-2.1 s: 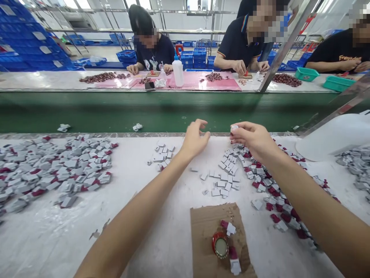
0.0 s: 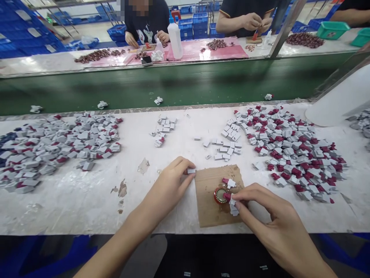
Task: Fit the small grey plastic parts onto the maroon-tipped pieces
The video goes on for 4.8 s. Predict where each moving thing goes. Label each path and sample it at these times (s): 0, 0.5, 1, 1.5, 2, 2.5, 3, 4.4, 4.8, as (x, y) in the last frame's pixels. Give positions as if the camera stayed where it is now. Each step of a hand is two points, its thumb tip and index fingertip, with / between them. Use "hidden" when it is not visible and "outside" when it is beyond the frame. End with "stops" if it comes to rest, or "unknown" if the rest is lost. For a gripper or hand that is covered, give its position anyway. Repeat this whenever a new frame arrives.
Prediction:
grey piece with maroon tip: (231, 199) (248, 185) (248, 179) (209, 138) (186, 91) (88, 101) stops
grey piece with maroon tip: hidden hidden hidden hidden hidden (248, 126) (288, 151) (263, 171) (247, 177)
grey piece with maroon tip: (159, 141) (159, 141) (159, 141) (159, 141) (158, 141) (157, 140) hidden hidden (122, 152)
small grey plastic part: (191, 171) (217, 170) (233, 171) (221, 151) hidden hidden hidden hidden hidden
left hand: (191, 172)/(195, 172) (221, 175)/(220, 169) (240, 176)/(238, 170) (227, 154)/(228, 153) (191, 98)/(191, 98) (163, 140)/(159, 136) (191, 139)/(193, 143) (137, 144)/(140, 141) (151, 137)/(158, 135)
right hand: (236, 203)/(230, 203) (250, 183)/(249, 178) (251, 177)/(249, 174) (233, 156)/(231, 153) (223, 96)/(227, 94) (245, 126)/(248, 129) (284, 153)/(281, 152) (266, 175)/(262, 169) (247, 185)/(248, 174)

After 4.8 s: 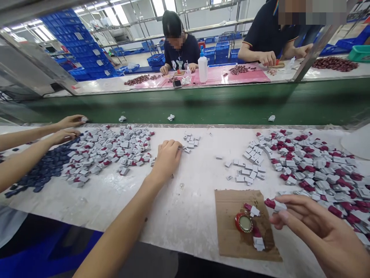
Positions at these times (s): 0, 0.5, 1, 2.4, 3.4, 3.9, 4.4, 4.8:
grey piece with maroon tip: (272, 118) (272, 118) (255, 122) (280, 232) (296, 223) (286, 219) (212, 124) (195, 114)
small grey plastic part: hidden (180, 167) (198, 181) (236, 188) (255, 198) (256, 206) hidden hidden
left hand: (179, 150)/(183, 149) (182, 168)/(184, 167) (203, 182)/(198, 182) (250, 194)/(244, 189) (267, 206)/(264, 197) (267, 212)/(267, 207) (208, 127)/(207, 126) (197, 109)/(191, 116)
right hand: (276, 215)/(275, 202) (271, 119)/(266, 120) (260, 129)/(259, 127) (275, 229)/(270, 228) (283, 205)/(275, 201) (270, 209)/(263, 205) (278, 184)/(274, 186) (287, 195)/(279, 189)

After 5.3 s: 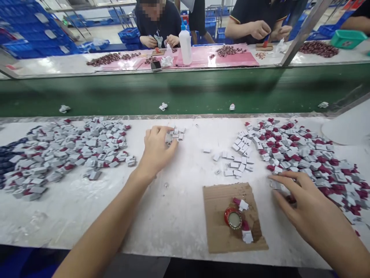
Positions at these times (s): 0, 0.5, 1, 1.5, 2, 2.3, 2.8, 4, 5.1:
grey piece with maroon tip: (232, 107) (232, 107) (211, 122) (276, 216) (257, 239) (250, 240) (279, 226) (238, 169) (199, 106)
grey piece with maroon tip: (323, 104) (323, 104) (323, 104) (323, 104) (323, 104) (323, 104) (323, 104) (323, 104) (238, 141)
small grey plastic part: hidden (175, 151) (181, 160) (195, 183) (199, 183) (209, 192) (248, 198) (231, 164) hidden
left hand: (174, 140)/(175, 132) (178, 154)/(179, 148) (179, 163)/(184, 158) (195, 187)/(197, 184) (202, 187)/(203, 180) (210, 197)/(213, 191) (254, 207)/(250, 196) (234, 166)/(233, 164) (234, 143)/(237, 139)
right hand: (275, 189)/(271, 180) (227, 113)/(228, 109) (218, 125)/(212, 121) (273, 210)/(270, 206) (259, 231)/(254, 229) (252, 227)/(247, 229) (279, 203)/(278, 202) (242, 162)/(239, 157) (243, 141)/(242, 137)

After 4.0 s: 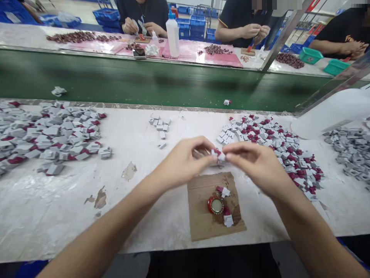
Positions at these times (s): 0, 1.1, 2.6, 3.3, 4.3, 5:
grey piece with maroon tip: (219, 154) (83, 88) stops
grey piece with maroon tip: (227, 102) (220, 127) (238, 203) (258, 189) (204, 110) (183, 95)
grey piece with maroon tip: hidden (290, 94) (290, 94) (290, 94) (231, 102) (231, 105)
small grey plastic part: hidden hidden (182, 171) (235, 180) hidden hidden
left hand: (217, 155)/(216, 153) (217, 132)/(220, 128) (186, 174)/(191, 170) (243, 188)/(238, 179) (204, 114)/(202, 112) (229, 114)/(230, 109)
right hand: (224, 152)/(222, 147) (225, 129)/(224, 127) (240, 202)/(237, 204) (254, 187)/(252, 181) (231, 104)/(231, 97) (230, 104)/(231, 107)

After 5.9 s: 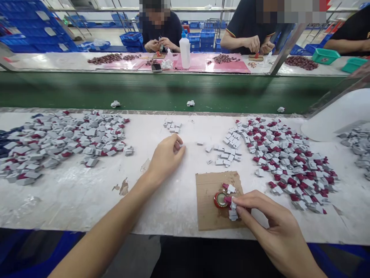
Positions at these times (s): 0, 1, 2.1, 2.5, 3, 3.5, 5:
grey piece with maroon tip: (231, 202) (231, 201) (247, 179) (246, 178) (217, 41) hidden (147, 3)
small grey plastic part: (180, 144) (196, 164) (239, 177) hidden hidden hidden hidden
left hand: (182, 148)/(182, 148) (199, 166)/(200, 163) (245, 183)/(245, 178) (249, 186)/(255, 180) (216, 89)/(219, 102) outside (175, 59)/(181, 59)
right hand: (238, 208)/(232, 206) (238, 210)/(226, 210) (252, 182)/(251, 179) (252, 182)/(252, 179) (277, 54)/(268, 59) unknown

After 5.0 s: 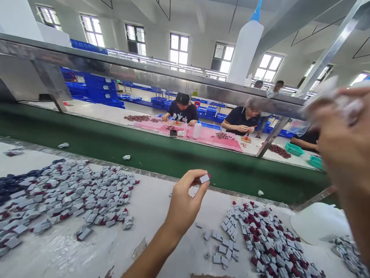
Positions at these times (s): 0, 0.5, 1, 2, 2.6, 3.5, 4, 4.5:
grey piece with maroon tip: (205, 178) (178, 173) (171, 166) (165, 175) stops
grey piece with maroon tip: (234, 188) (234, 188) (234, 203) (235, 262) outside outside outside outside
small grey plastic part: hidden hidden hidden hidden hidden (193, 254) (189, 258) (221, 276)
left hand: (205, 181)/(208, 178) (180, 173)/(176, 171) (188, 172)/(184, 168) (234, 256)/(230, 258) (184, 209)/(187, 203) (191, 257)/(196, 252) (190, 261)/(194, 256) outside/(224, 271)

